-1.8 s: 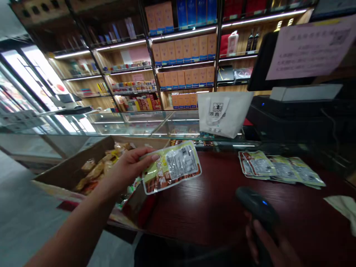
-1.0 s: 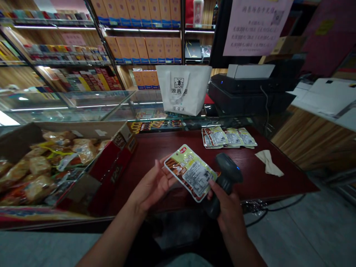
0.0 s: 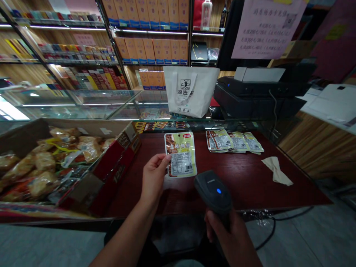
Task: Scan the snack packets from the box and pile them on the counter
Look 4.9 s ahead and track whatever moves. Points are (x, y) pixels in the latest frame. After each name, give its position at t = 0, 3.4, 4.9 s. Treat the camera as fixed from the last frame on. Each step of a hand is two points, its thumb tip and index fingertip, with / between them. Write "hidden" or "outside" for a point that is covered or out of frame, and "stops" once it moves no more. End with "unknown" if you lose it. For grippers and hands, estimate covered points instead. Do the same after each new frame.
left hand: (172, 156)/(170, 158) (80, 156)/(93, 145) unknown

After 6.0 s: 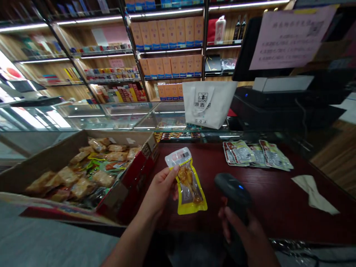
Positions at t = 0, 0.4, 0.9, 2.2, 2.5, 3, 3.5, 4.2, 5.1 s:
black handheld barcode scanner: (235, 196) (231, 200) (241, 196) (253, 193) (257, 193) (252, 195) (252, 199) (234, 206) (236, 205)
yellow-edged clear snack packet: (187, 182) (204, 195) (203, 201) (217, 211) (219, 209) (211, 196) (199, 197) (200, 198) (199, 186)
left hand: (182, 166)/(183, 177) (202, 183)/(206, 185) (208, 209)/(213, 199) (205, 217)/(214, 201) (215, 233)/(206, 191) (211, 215)/(209, 198) (196, 199)/(208, 193) (199, 201)/(206, 191) (198, 199)/(196, 198)
right hand: (224, 206)/(222, 202) (215, 212)/(220, 213) (228, 204)/(227, 205) (234, 197)/(239, 191) (237, 196)/(243, 191) (235, 200)/(239, 195) (235, 207)/(240, 199) (218, 217)/(221, 213) (224, 217)/(224, 227)

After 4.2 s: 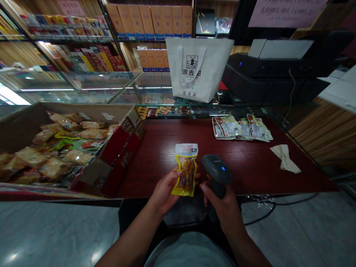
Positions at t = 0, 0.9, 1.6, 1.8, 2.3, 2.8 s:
black handheld barcode scanner: (217, 174) (219, 173) (220, 171) (226, 169) (337, 188) outside
yellow-edged clear snack packet: (185, 170) (187, 159) (199, 155) (210, 152) (293, 152) (312, 145)
left hand: (184, 172)/(192, 164) (184, 171)/(182, 170) (188, 169)/(187, 169) (195, 167)/(193, 166) (260, 160)/(253, 159) (291, 151)/(286, 153)
right hand: (202, 184)/(205, 181) (208, 183)/(207, 191) (210, 179)/(207, 177) (216, 179)/(214, 183) (320, 181)/(308, 179) (346, 195)/(326, 192)

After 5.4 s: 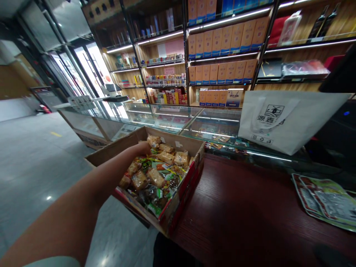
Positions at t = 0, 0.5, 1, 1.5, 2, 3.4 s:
yellow-edged clear snack packet: hidden (163, 145) (266, 203) (307, 242) (326, 254) outside

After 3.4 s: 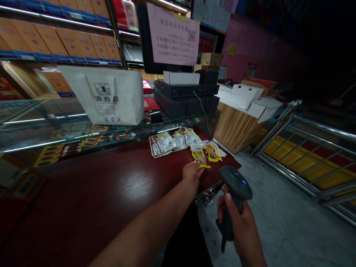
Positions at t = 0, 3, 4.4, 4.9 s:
black handheld barcode scanner: (235, 189) (140, 204) (125, 205) (164, 187)
yellow-edged clear snack packet: (199, 155) (197, 164) stops
yellow-edged clear snack packet: hidden outside (105, 195) (129, 183)
left hand: (201, 162)/(199, 162) outside (104, 216)/(111, 206) (130, 199)/(134, 194)
right hand: (225, 193)/(223, 192) (129, 218)/(135, 222) (103, 232)/(111, 245) (154, 199)/(156, 195)

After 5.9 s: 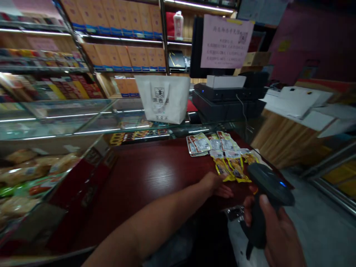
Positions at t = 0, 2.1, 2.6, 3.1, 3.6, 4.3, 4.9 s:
black handheld barcode scanner: (269, 191) hidden hidden hidden (183, 189) (189, 187) (192, 184)
yellow-edged clear snack packet: hidden (48, 170) (13, 177) (45, 180) (155, 200) (164, 205) (166, 205)
left hand: (227, 174)/(230, 181) (26, 181)/(25, 183) outside outside/(4, 168) (143, 189)/(140, 159) (151, 189)/(173, 183) (165, 220)/(172, 190)

